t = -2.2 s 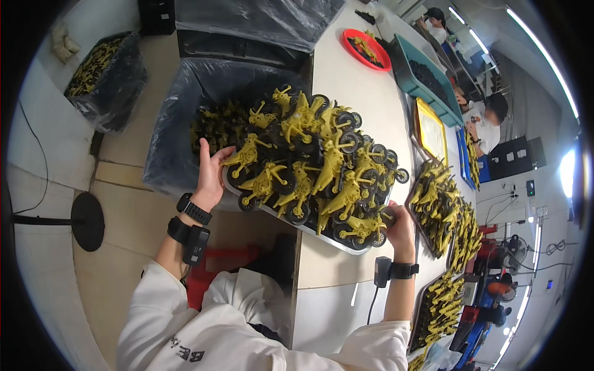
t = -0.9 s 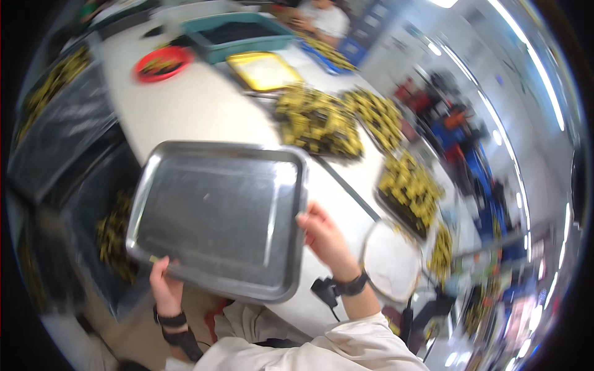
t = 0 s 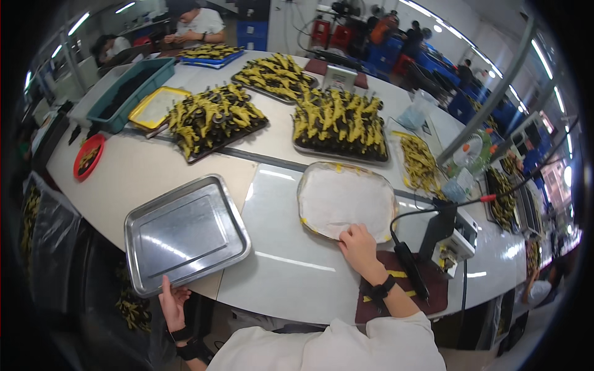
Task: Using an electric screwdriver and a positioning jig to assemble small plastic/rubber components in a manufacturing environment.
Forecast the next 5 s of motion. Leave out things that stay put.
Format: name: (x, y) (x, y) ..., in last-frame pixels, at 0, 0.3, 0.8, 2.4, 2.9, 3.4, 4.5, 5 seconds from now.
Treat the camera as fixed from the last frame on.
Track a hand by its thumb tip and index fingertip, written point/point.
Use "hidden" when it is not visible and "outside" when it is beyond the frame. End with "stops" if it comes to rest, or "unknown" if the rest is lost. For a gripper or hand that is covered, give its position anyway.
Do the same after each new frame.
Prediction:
shiny steel tray: (186, 234) (189, 227) (200, 214) (143, 228) stops
copper tray with white lining: (346, 201) (340, 208) (447, 274) (508, 256) stops
left hand: (164, 277)/(177, 280) (176, 279)/(189, 290) (215, 265)/(218, 260) unknown
right hand: (340, 243)/(344, 238) (352, 253)/(358, 248) (475, 328)/(475, 318) unknown

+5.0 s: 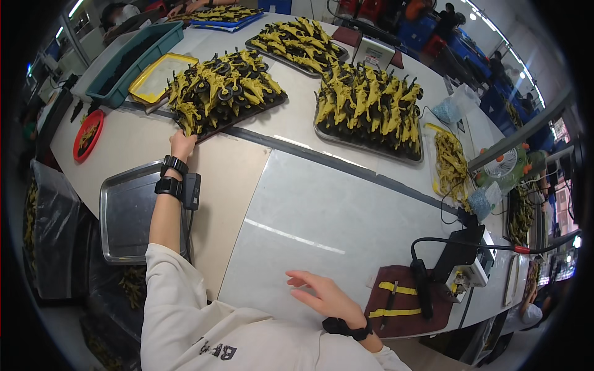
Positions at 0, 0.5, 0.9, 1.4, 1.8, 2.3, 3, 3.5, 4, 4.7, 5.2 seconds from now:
dark tray of yellow toy motorcycles: (226, 95) (220, 103) (228, 132) (225, 134) (224, 135) (237, 140) (293, 168) (360, 182) (359, 188) (378, 182) (383, 190)
steel tray of stacked yellow toy motorcycles: (368, 113) (368, 113) (368, 113) (368, 113) (368, 106) (375, 99) stops
black electric screwdriver: (422, 288) (422, 288) (422, 288) (422, 288) (422, 288) (422, 288) (422, 288) (422, 279) (417, 279) (458, 321) (460, 323)
left hand: (192, 136)/(188, 135) (172, 143)/(173, 134) (169, 155)/(170, 144) (163, 159)/(169, 147) (162, 160)/(168, 147) (172, 162)/(179, 149) (215, 184)/(222, 169) (289, 209)/(292, 192) (298, 219)/(299, 197) (320, 212)/(319, 195) (188, 253)/(164, 234)
right hand: (296, 292)/(290, 274) (298, 295)/(292, 279) (294, 296)/(289, 281) (360, 168)/(350, 163) (349, 130)/(338, 130) (329, 165)/(328, 158) (372, 294)/(384, 271) (420, 298)/(437, 285) (412, 284)/(427, 278) (458, 313)/(469, 306) (455, 316)/(472, 305)

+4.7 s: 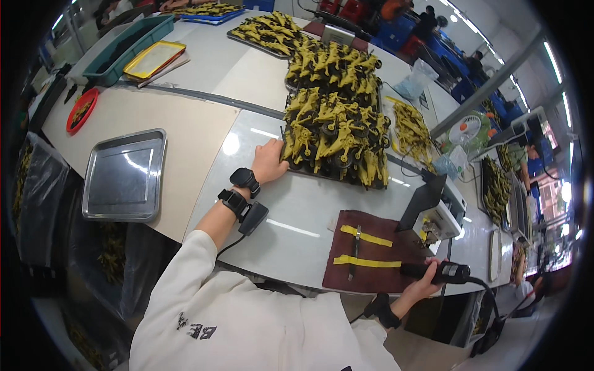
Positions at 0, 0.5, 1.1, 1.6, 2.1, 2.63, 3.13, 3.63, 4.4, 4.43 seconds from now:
shiny steel tray: (124, 176) (125, 172) (218, 160) (195, 158) (190, 150) stops
black electric screwdriver: (436, 272) (436, 277) (439, 278) (438, 273) (438, 274) (441, 275) (476, 245) (443, 266) (431, 262) (431, 261)
yellow toy motorcycle: hidden hidden hidden hidden (351, 119) (372, 247) (369, 250) stops
left hand: (284, 162)/(283, 148) (164, 197)/(146, 179) (256, 196)/(246, 162) (235, 173)/(220, 148) (332, 151)/(368, 125) (363, 271)/(378, 230) (360, 269)/(375, 242) (355, 272)/(373, 251) (351, 274)/(371, 257) (351, 275)/(370, 257)
right hand: (434, 263)/(447, 257) (431, 265)/(450, 256) (433, 264)/(454, 264) (434, 256)/(453, 257) (431, 256)/(449, 258) (445, 260)/(456, 264) (475, 227)/(485, 228) (448, 256)/(455, 240) (430, 248)/(437, 237) (430, 248)/(437, 236)

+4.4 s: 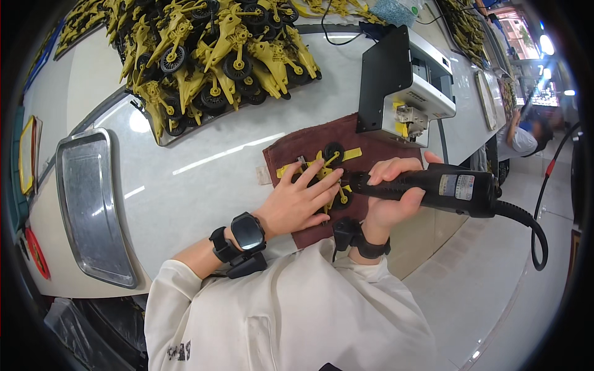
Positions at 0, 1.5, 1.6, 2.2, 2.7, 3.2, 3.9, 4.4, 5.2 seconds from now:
black electric screwdriver: (427, 187) (422, 208) (416, 199) (443, 192) (469, 157) (421, 156) (490, 162) (434, 226) (454, 216)
right hand: (424, 196)/(428, 148) (420, 219)/(432, 155) (405, 209)/(421, 149) (449, 199)/(453, 148) (477, 141)/(480, 121) (409, 140)/(420, 114) (492, 137)/(502, 130) (432, 228)/(452, 176) (453, 213)/(459, 185)

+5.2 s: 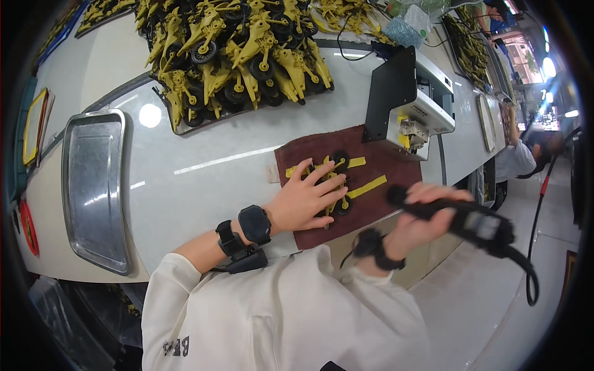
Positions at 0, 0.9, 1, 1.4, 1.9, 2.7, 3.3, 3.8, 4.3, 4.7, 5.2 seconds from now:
black electric screwdriver: (452, 215) (405, 243) (403, 232) (430, 225) hidden hidden (409, 195) stops
yellow toy motorcycle: (334, 184) (331, 188) (327, 183) (328, 198) hidden hidden (308, 235) stops
right hand: (451, 213)/(457, 190) (388, 248)/(412, 204) (378, 233)/(402, 192) (393, 222)/(405, 187) (451, 177)/(444, 164) (424, 185)/(459, 204) (201, 263)/(190, 211) (211, 230)/(201, 202) (233, 216)/(207, 206) (245, 181)/(222, 176) (271, 285)/(232, 223)

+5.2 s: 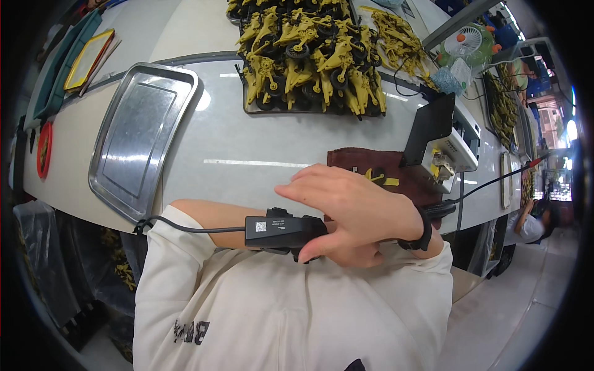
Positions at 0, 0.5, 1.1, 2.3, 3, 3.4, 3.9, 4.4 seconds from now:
black electric screwdriver: (438, 211) (438, 211) (438, 211) (463, 256) (462, 217) (461, 217) (507, 204) (495, 173)
yellow toy motorcycle: (376, 178) (376, 178) (376, 195) (124, 164) stops
yellow toy motorcycle: hidden hidden hidden (301, 32) (373, 198) (373, 191) stops
left hand: (371, 243)/(371, 238) (372, 219)/(368, 216) (360, 226)/(381, 173) (286, 56)/(316, 28) (353, 223)/(392, 199) (370, 217)/(383, 176) stops
right hand: (308, 257)/(290, 191) (266, 250)/(250, 228) (466, 223)/(470, 216) (460, 261)/(469, 248) (456, 204)/(473, 207) (456, 205)/(474, 211) (525, 207)/(525, 204) (505, 169)/(510, 164)

